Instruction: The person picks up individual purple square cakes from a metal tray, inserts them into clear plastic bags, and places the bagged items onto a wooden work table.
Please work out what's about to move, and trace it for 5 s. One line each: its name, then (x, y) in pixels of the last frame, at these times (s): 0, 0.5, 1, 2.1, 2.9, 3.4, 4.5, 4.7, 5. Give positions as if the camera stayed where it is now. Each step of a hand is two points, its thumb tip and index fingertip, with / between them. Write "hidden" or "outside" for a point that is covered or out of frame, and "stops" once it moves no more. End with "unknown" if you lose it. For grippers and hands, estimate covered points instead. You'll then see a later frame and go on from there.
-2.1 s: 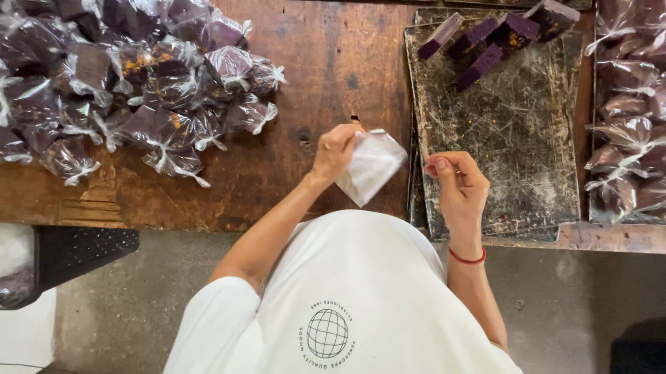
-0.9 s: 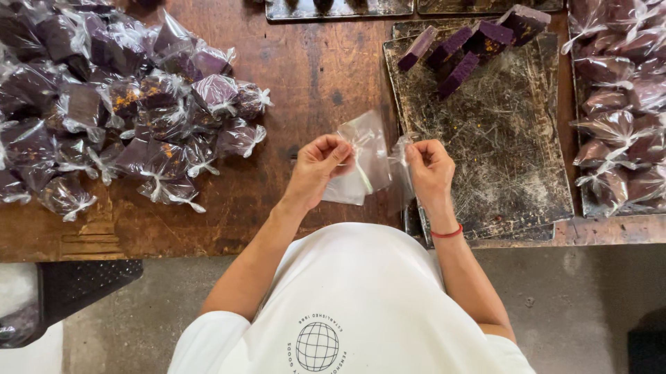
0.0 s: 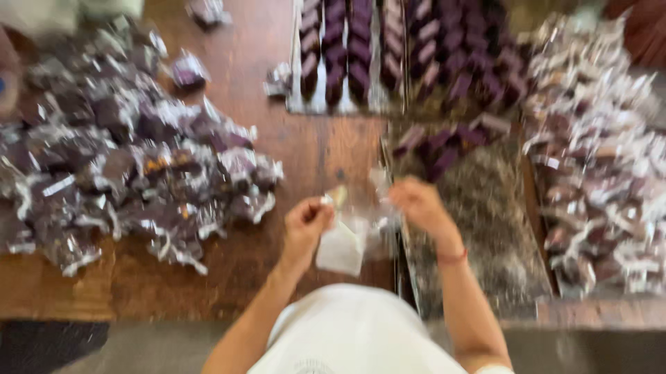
purple square cake: (443, 162) (443, 162) (443, 162) (420, 164) (368, 229) (352, 242) (369, 254) (354, 252) (364, 239)
clear plastic bag: (349, 211) (357, 217) (336, 228) (348, 199) (367, 229) (359, 240) (370, 256) (354, 256) (361, 238)
clear plastic bag: (383, 187) (397, 210) stops
left hand: (328, 211)/(329, 208) (354, 217)/(353, 206) (311, 231)/(312, 226) (349, 192)/(348, 174) (362, 236)/(378, 213) (343, 225)/(345, 218) (362, 234)/(358, 232) (356, 231)/(353, 228) (351, 228)/(356, 229)
right hand: (394, 197)/(393, 197) (365, 221)/(366, 225) (423, 231)/(423, 227) (422, 177)/(434, 154) (366, 225)/(373, 218) (372, 241)/(366, 241) (369, 228)/(365, 225) (364, 230)/(359, 229) (363, 237)/(366, 221)

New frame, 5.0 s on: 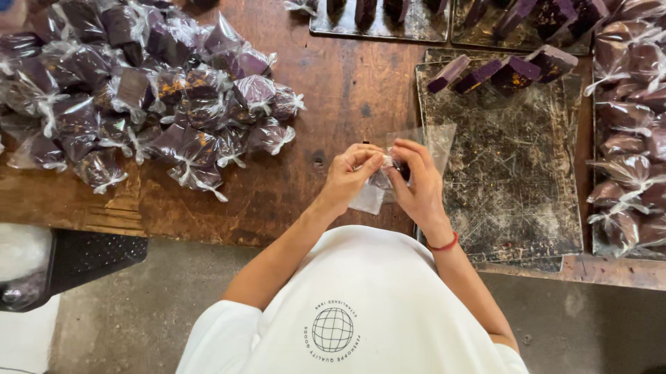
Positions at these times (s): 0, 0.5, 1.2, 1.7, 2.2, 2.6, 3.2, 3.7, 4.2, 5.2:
purple square cake: (393, 172) (282, 133) (283, 173) stops
purple square cake with pale edge: (447, 74) (447, 74) (447, 74) (447, 74) (455, 72) (416, 92) (375, 156) (378, 160) (373, 161) (376, 171)
clear plastic bag: (389, 171) (278, 133) (281, 172) stops
clear plastic bag: (438, 143) (438, 143) (428, 157) (405, 167) (385, 160) (357, 150) (372, 162) (377, 164) (378, 171) (375, 171)
left hand: (379, 160)/(384, 161) (264, 134)/(257, 130) (373, 144)/(382, 136) (392, 136)/(392, 137) (368, 155)/(366, 142) (357, 154)/(351, 128) (365, 164)/(373, 132) (366, 169)/(378, 134) (364, 166)/(378, 143) (372, 161)/(376, 160)
right hand: (392, 171)/(397, 153) (449, 152)/(448, 145) (457, 151)/(453, 156) (444, 155)/(456, 146) (426, 103)/(440, 95) (424, 107)/(437, 81) (385, 170)/(383, 141) (381, 167)/(387, 153) (390, 170)/(395, 166) (386, 185)/(377, 177)

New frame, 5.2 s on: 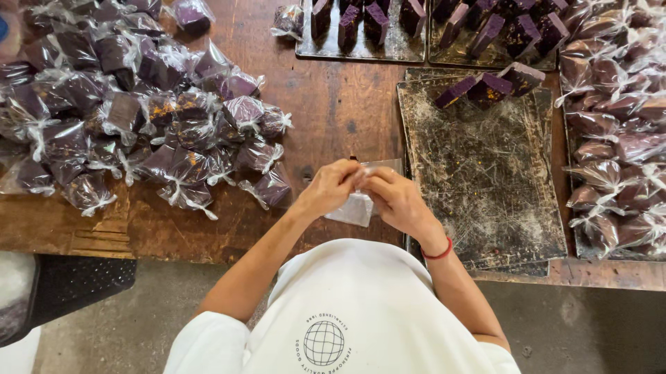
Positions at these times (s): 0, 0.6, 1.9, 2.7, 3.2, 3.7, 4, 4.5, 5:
purple square cake with pale edge: (361, 181) (368, 179) (239, 133) stops
clear plastic bag: (361, 181) (366, 182) (237, 129) stops
clear plastic bag: (387, 169) (387, 169) (387, 169) (394, 175) (408, 161) (391, 184) (421, 163) (404, 169) (401, 149)
left hand: (359, 173)/(364, 172) (374, 174)/(371, 170) (326, 148)/(319, 136) (387, 180)/(384, 146) (374, 167)/(377, 168) (405, 190)/(406, 169) (399, 179)/(406, 167) (383, 170)/(384, 169) (367, 162)/(368, 154)
right hand: (374, 195)/(364, 188) (379, 184)/(373, 178) (427, 162)/(426, 158) (421, 169)/(414, 165) (445, 162)/(441, 156) (394, 199)/(391, 189) (454, 161)/(450, 165) (446, 153)/(469, 141) (402, 149)/(400, 149)

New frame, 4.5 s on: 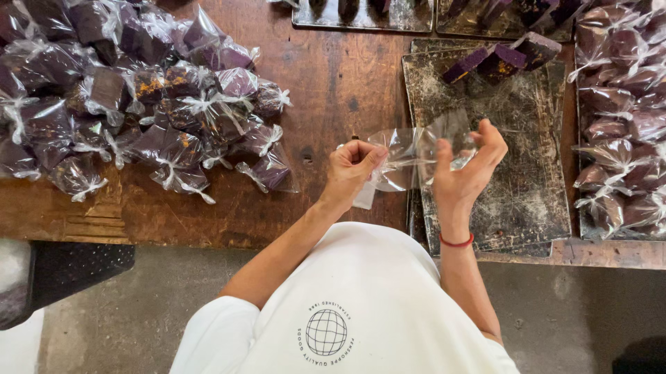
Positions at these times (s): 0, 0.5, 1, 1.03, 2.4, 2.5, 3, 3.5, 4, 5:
purple square cake: (465, 65) (465, 65) (451, 53) (436, 68) (394, 112) (411, 166) (393, 201) (384, 183) (359, 170) hidden
stack of clear plastic bags: (360, 190) (360, 190) (360, 190) (360, 190) (360, 190) (360, 190) (360, 190) (360, 190) (360, 190) (351, 153)
clear plastic bag: (408, 158) (382, 141) (346, 161) (328, 161) (384, 134) (395, 161) (384, 194) (373, 173) (361, 170) hidden
left hand: (381, 154)/(381, 153) (365, 146)/(366, 137) (340, 159)/(344, 148) (345, 159)/(347, 146) (366, 157)/(369, 154) (366, 157)/(369, 156) (374, 174)/(371, 176) (371, 160)/(372, 156) (341, 140)/(344, 144) (349, 155)/(350, 151)
right hand: (448, 136)/(472, 123) (400, 131)/(399, 131) (443, 73)/(448, 51) (430, 86)/(436, 64) (414, 169)/(412, 169) (418, 163)/(418, 162) (393, 170)/(387, 160) (376, 181)/(376, 168) (388, 177)/(386, 176) (375, 171)/(387, 146)

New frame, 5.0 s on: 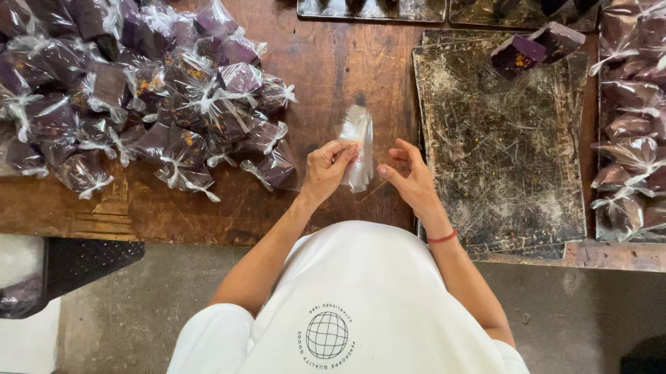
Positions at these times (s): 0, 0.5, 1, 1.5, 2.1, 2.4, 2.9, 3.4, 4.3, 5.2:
purple square cake with yellow flecks: (517, 56) (517, 56) (517, 56) (517, 56) (517, 56) (526, 55) (394, 155) (382, 181) (373, 182) (393, 178)
clear plastic bag: hidden (352, 170) (388, 181) (382, 169) (409, 158) (380, 169) (387, 179) (380, 178) (378, 176) (389, 178)
left hand: (355, 151)/(356, 147) (361, 148)/(362, 151) (374, 165)/(369, 162) (376, 159)/(379, 147) (360, 160)/(375, 140) (354, 169)/(370, 148) (372, 175)/(379, 148) (368, 178)/(381, 149) (373, 152)/(375, 142) (385, 171)/(386, 164)
right hand: (382, 168)/(395, 143) (391, 162)/(398, 136) (418, 142)/(416, 138) (396, 160)/(401, 161) (484, 70)/(501, 45) (522, 78)/(546, 46) (407, 157)/(410, 135) (380, 186)/(387, 160) (406, 170)/(399, 177) (391, 154)/(381, 149)

